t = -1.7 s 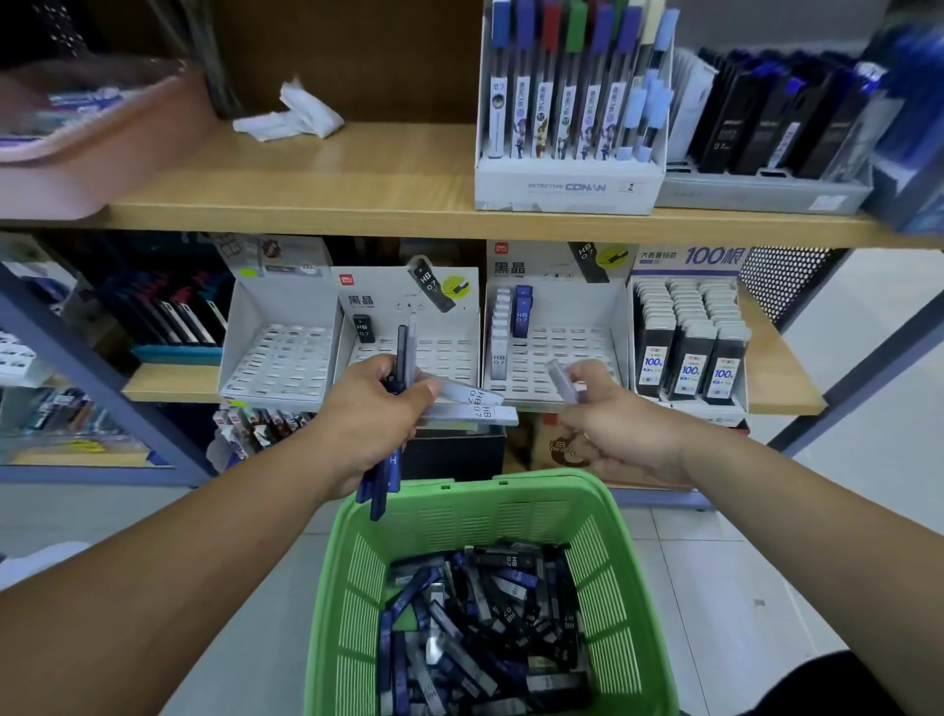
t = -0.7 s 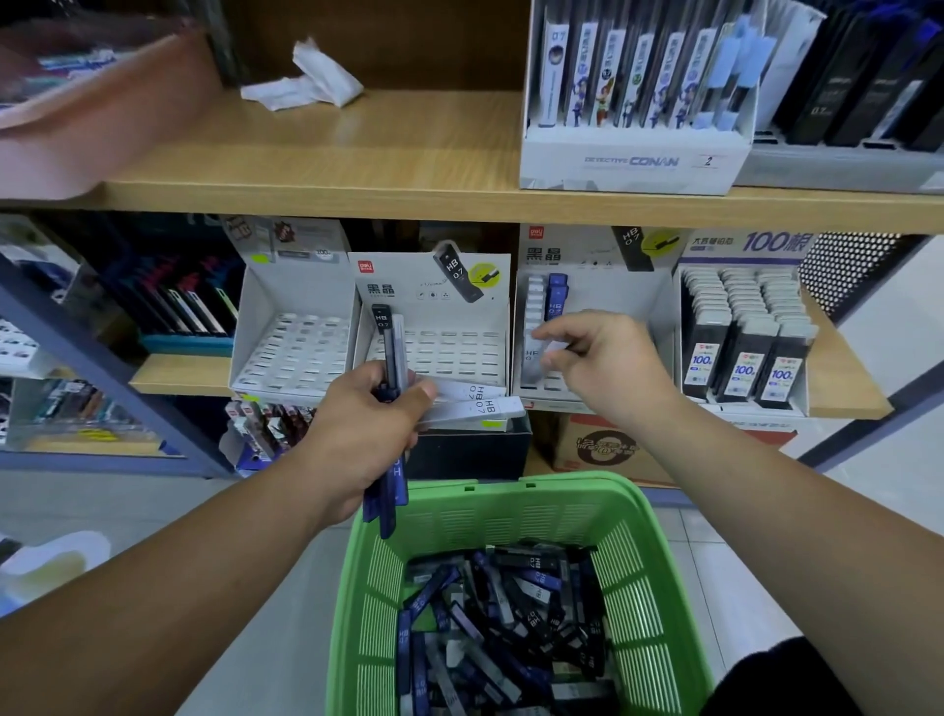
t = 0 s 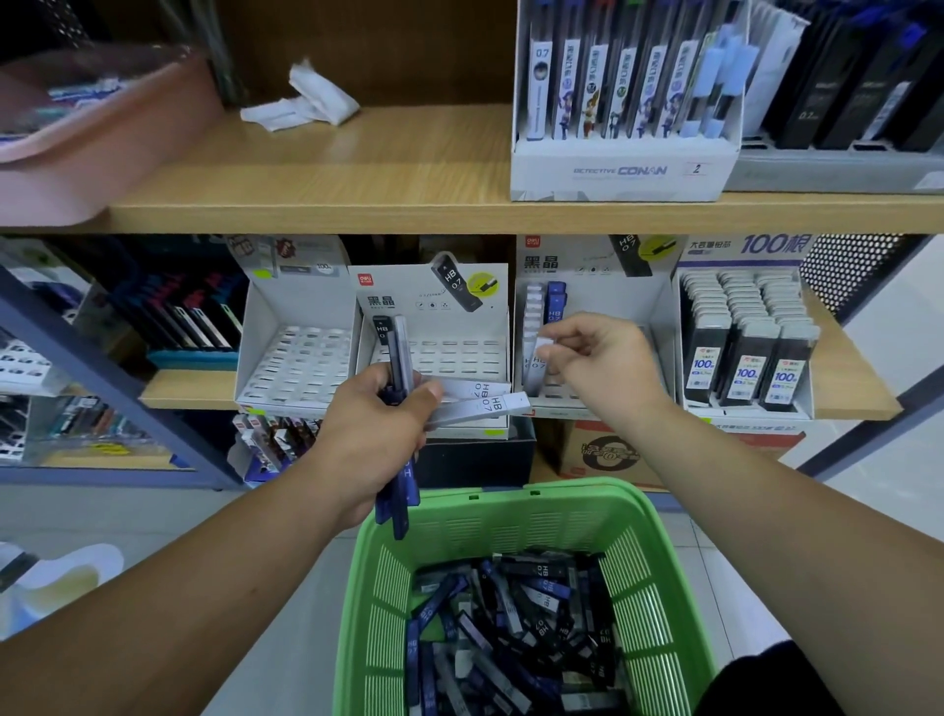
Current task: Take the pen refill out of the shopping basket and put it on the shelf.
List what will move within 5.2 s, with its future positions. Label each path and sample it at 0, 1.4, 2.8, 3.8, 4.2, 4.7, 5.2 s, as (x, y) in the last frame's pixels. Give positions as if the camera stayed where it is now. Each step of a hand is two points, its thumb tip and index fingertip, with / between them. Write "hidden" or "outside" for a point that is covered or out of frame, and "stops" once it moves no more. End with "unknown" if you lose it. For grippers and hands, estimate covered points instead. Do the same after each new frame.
white pencil lead case: (537, 366) (568, 349) stops
white pencil lead case: (474, 390) (617, 301) (582, 289) stops
white pencil lead case: (484, 406) (580, 371) (618, 290) (576, 311) (577, 307) (578, 302) (579, 297)
white pencil lead case: (404, 353) hidden (545, 343) (549, 360) (567, 360) (562, 341) (577, 322)
black pencil lead case: (394, 360) (513, 345) (542, 346) (541, 355) (564, 347) (556, 343) (542, 369)
blue pencil lead case: (398, 503) (511, 475) (520, 466) (498, 472) (519, 460) (521, 453) (496, 469)
blue pencil lead case: (382, 502) (496, 470) (505, 465) (479, 474) (501, 464) (506, 460) (478, 475)
left hand: (434, 378)/(428, 383) (546, 366)/(540, 371) (575, 379)/(577, 373) (565, 378)/(557, 390) (585, 374)/(583, 380) (573, 356)/(573, 368) (554, 405)/(563, 396)
right hand: (543, 350)/(537, 333) (626, 301)/(634, 295) (624, 289)/(633, 282) (601, 300)/(583, 290) (567, 312)/(558, 318) (566, 330)/(558, 321) (581, 318)/(590, 302)

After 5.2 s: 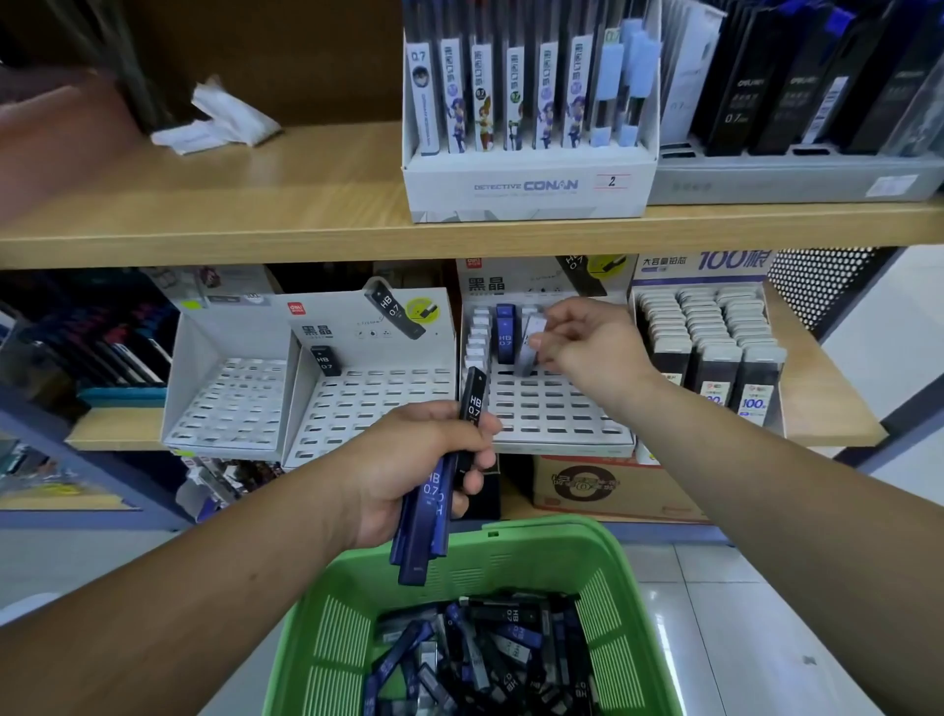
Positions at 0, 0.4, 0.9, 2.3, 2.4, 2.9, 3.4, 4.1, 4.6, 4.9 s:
black pencil lead case: (470, 406) (463, 403) (532, 379) (553, 324) (548, 327) (551, 324) (558, 320) stops
blue pencil lead case: (423, 521) (414, 519) (448, 516) (441, 494) (439, 489) (448, 454) (480, 434) (509, 379) (523, 407) (526, 321)
blue pencil lead case: (403, 528) (392, 528) (427, 527) (420, 503) (420, 499) (430, 463) (465, 446) (456, 459) (439, 474) (424, 472)
left hand: (490, 445)/(502, 433) (479, 443)/(495, 430) (529, 427)/(534, 423) (491, 391)/(493, 388) (484, 386)/(491, 382) (454, 346)/(458, 341) (470, 307)/(463, 332) (490, 300)/(474, 360) (513, 348)/(500, 375) (472, 373)/(467, 368)
right hand: (531, 343)/(538, 327) (531, 338)/(549, 336) (541, 340)/(541, 337) (571, 327)/(561, 334) (569, 335)/(560, 339) (543, 336)/(567, 354) (480, 476)/(501, 438) (542, 436)/(541, 415) (512, 397)/(512, 381) (533, 318)/(535, 300)

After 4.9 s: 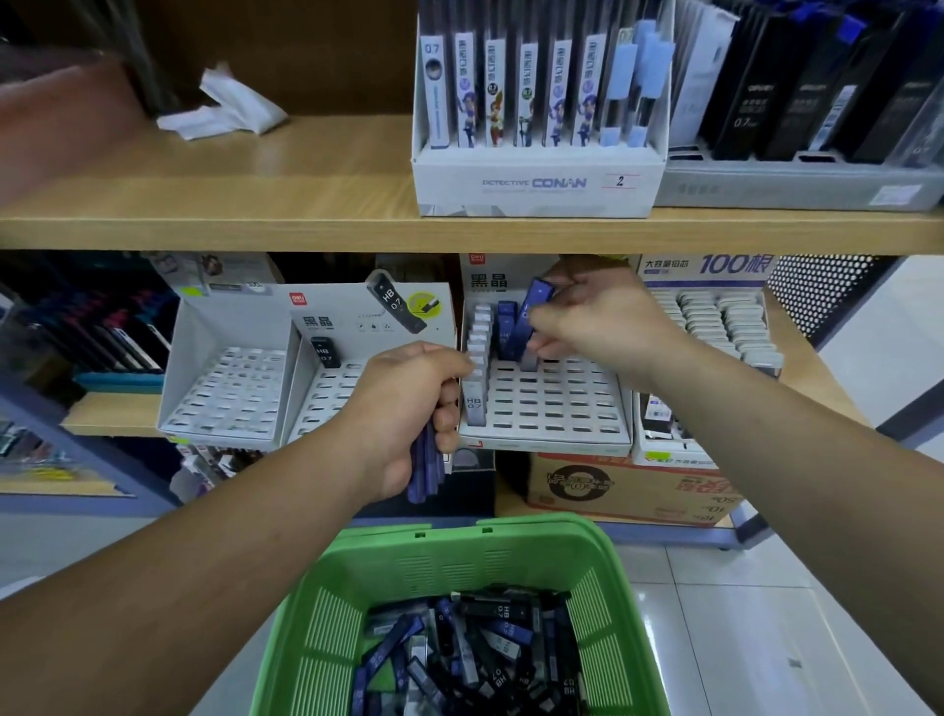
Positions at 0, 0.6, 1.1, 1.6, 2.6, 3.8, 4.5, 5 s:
blue pencil lead case: (527, 319) (509, 341) (505, 325) stops
blue pencil lead case: hidden hidden (457, 405) (544, 406) (553, 419) (507, 350) (500, 356) (509, 336)
blue pencil lead case: hidden hidden (452, 421) (542, 422) (530, 413) (445, 407) (442, 389) (538, 339)
black pencil lead case: hidden hidden hidden hidden (526, 372) (431, 374) (406, 358) (420, 378)
blue pencil lead case: (420, 465) (408, 462) (450, 434) (525, 427) (499, 430) (396, 419) (375, 409) (396, 408)
left hand: (471, 368)/(466, 363) (449, 372)/(448, 361) (439, 332)/(443, 324) (509, 326)/(514, 327) (561, 390)/(569, 402) (448, 407)/(450, 421) (425, 392)/(427, 392) (432, 365)/(438, 381)
right hand: (533, 316)/(536, 298) (512, 330)/(508, 329) (476, 351)/(491, 379) (534, 418)/(527, 435) (564, 367)/(554, 348) (506, 363)/(518, 363) (504, 368)/(526, 361) (532, 367)/(541, 361)

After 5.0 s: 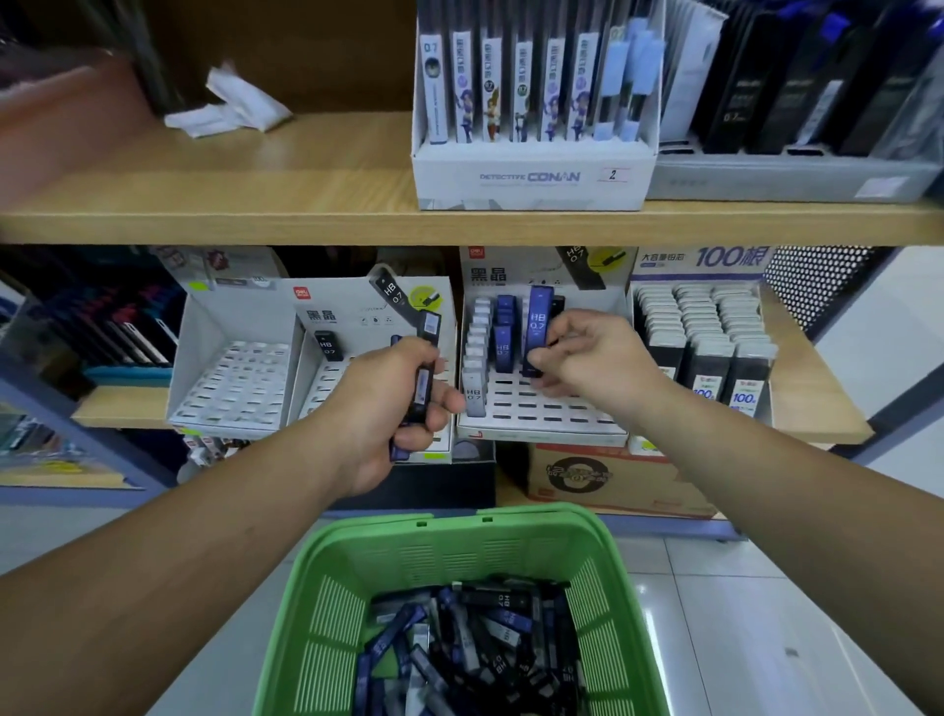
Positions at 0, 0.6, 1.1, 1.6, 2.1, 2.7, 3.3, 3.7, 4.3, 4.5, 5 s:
blue pencil lead case: (537, 331) (505, 354) (508, 360) (503, 347) stops
black pencil lead case: (422, 369) (464, 364) (472, 351) (546, 341) (546, 326) (548, 332) hidden hidden hidden hidden (561, 315)
blue pencil lead case: (398, 399) (403, 409) (410, 384) (460, 444) (483, 388) (478, 362) (497, 335) (500, 333) (506, 361) stops
left hand: (433, 356)/(439, 372) (449, 397)/(457, 406) (456, 377)/(443, 389) (520, 348)/(531, 383) (500, 332)/(515, 371) (474, 341)/(462, 332) (473, 342)/(472, 331) (478, 348)/(491, 363) (466, 412)/(476, 414) (461, 414)/(468, 412) (440, 449)/(442, 445)
right hand: (532, 359)/(540, 353) (509, 367)/(515, 372) (508, 384)/(521, 376) (564, 321)/(560, 315) (563, 318)/(561, 308) (570, 322)/(563, 317) (544, 310)/(532, 307) (524, 320)/(520, 303) (513, 348)/(509, 334) (515, 349)/(508, 338) (491, 381)/(492, 365)

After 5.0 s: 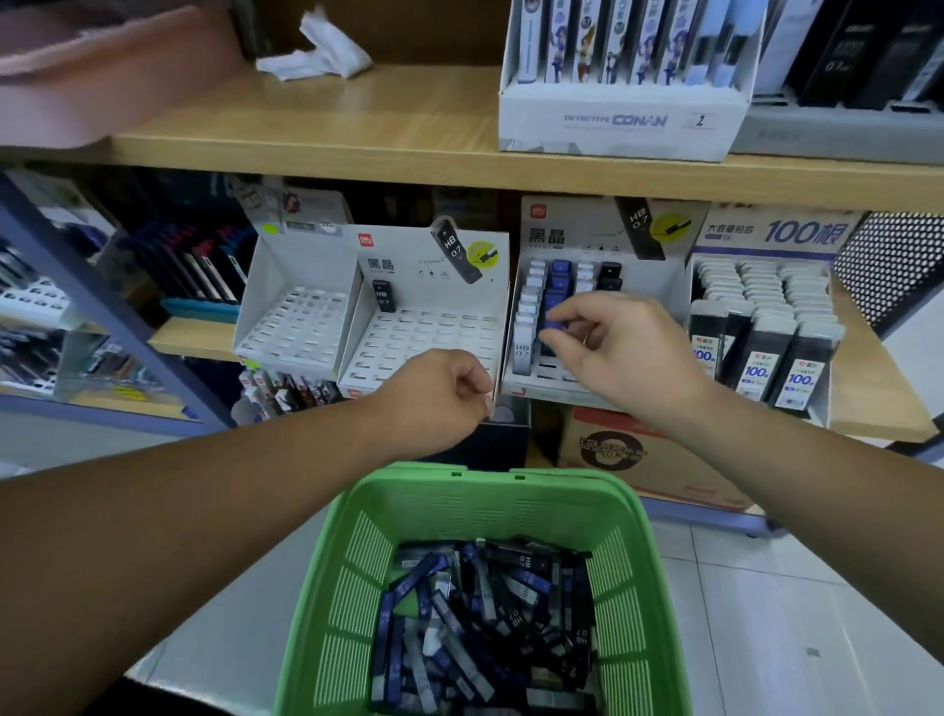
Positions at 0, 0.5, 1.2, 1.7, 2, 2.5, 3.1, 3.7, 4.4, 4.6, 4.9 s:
black pencil lead case: hidden hidden hidden hidden hidden (439, 589) (441, 593) (425, 534) (456, 404) (486, 371) (481, 361)
dark HB lead case: hidden hidden hidden hidden hidden hidden (530, 619) (522, 580) (528, 416) (525, 383) (504, 373)
clear lead case with white cap: hidden hidden hidden hidden (550, 592) (559, 593) (540, 608) (535, 557) (575, 400) (590, 381) (595, 362)
white pencil lead case: hidden hidden hidden hidden hidden hidden hidden hidden (588, 433) (605, 410) (611, 402)
white-capped lead case: hidden hidden hidden hidden hidden hidden (436, 635) (402, 604) (395, 524) (422, 481) (430, 467)
left hand: (487, 396)/(489, 392) (454, 603)/(452, 607) (420, 690)/(422, 608) (474, 626)/(419, 581) (479, 602)/(426, 578) (443, 607)/(448, 604) (446, 563)/(451, 569) (473, 507)/(441, 544) (535, 406)/(499, 439) (543, 390)/(527, 404) (515, 393)/(516, 388)
right hand: (545, 333)/(546, 319) (521, 617)/(536, 612) outside/(522, 670) (511, 631)/(504, 623) (538, 594)/(531, 586) (546, 602)/(548, 596) (515, 590)/(514, 601) (500, 541)/(486, 542) (526, 345)/(525, 335) (559, 311)/(527, 329) (571, 293)/(552, 341)

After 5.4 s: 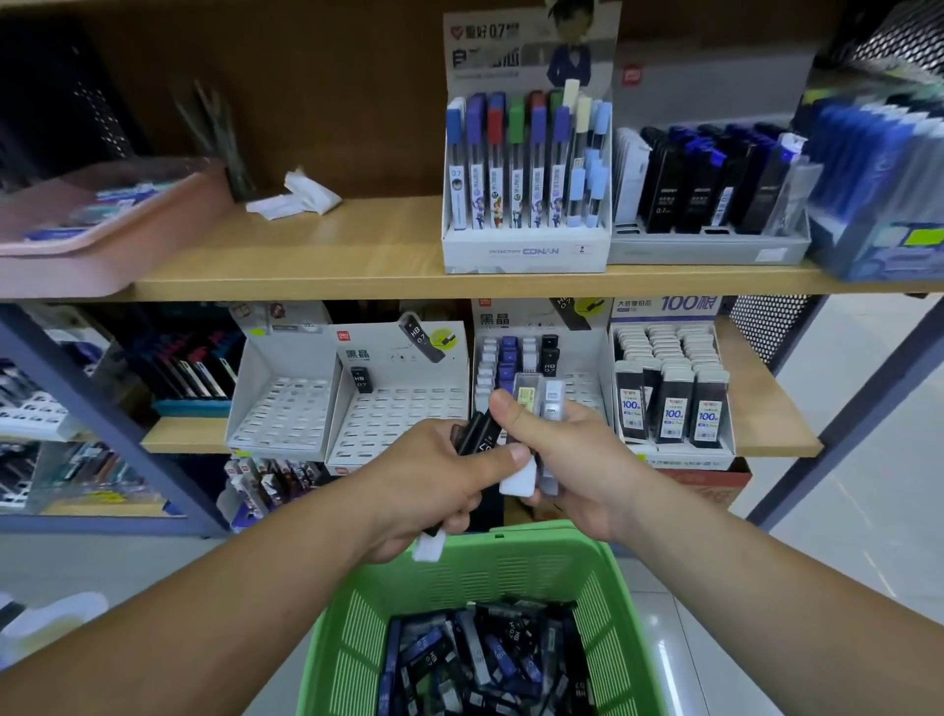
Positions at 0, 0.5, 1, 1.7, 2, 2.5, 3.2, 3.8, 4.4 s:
black pencil lead case: (468, 440) (438, 416) (438, 421) (438, 415) (469, 424) (500, 418) (482, 419) (317, 443) (295, 423)
dark HB lead case: (484, 438) (454, 405) (452, 409) (453, 402) (487, 411) (551, 405) (562, 379) (426, 418) (365, 379)
clear lead case with white cap: (522, 433) (489, 419) (488, 426) (493, 417) (517, 437) (552, 442) (518, 419) (346, 438) (325, 417)
white pencil lead case: (552, 431) (558, 407) (534, 373) stops
white-capped lead case: (429, 542) (410, 511) (414, 505) (415, 498) (430, 494) (454, 486) (436, 492) (277, 550) (271, 507)
left hand: (525, 449)/(497, 465) (480, 424)/(471, 444) (477, 427)/(470, 449) (479, 417)/(471, 439) (507, 432)/(496, 448) (539, 434)/(525, 439) (510, 425)/(502, 438) (349, 445)/(336, 461) (318, 419)/(317, 434)
right hand: (489, 394)/(498, 417) (551, 387)/(540, 387) (536, 372)/(535, 357) (531, 378)/(528, 367) (491, 377)/(482, 364) (568, 394)/(543, 378) (565, 389)/(575, 390) (432, 416)/(440, 426) (367, 384)/(370, 372)

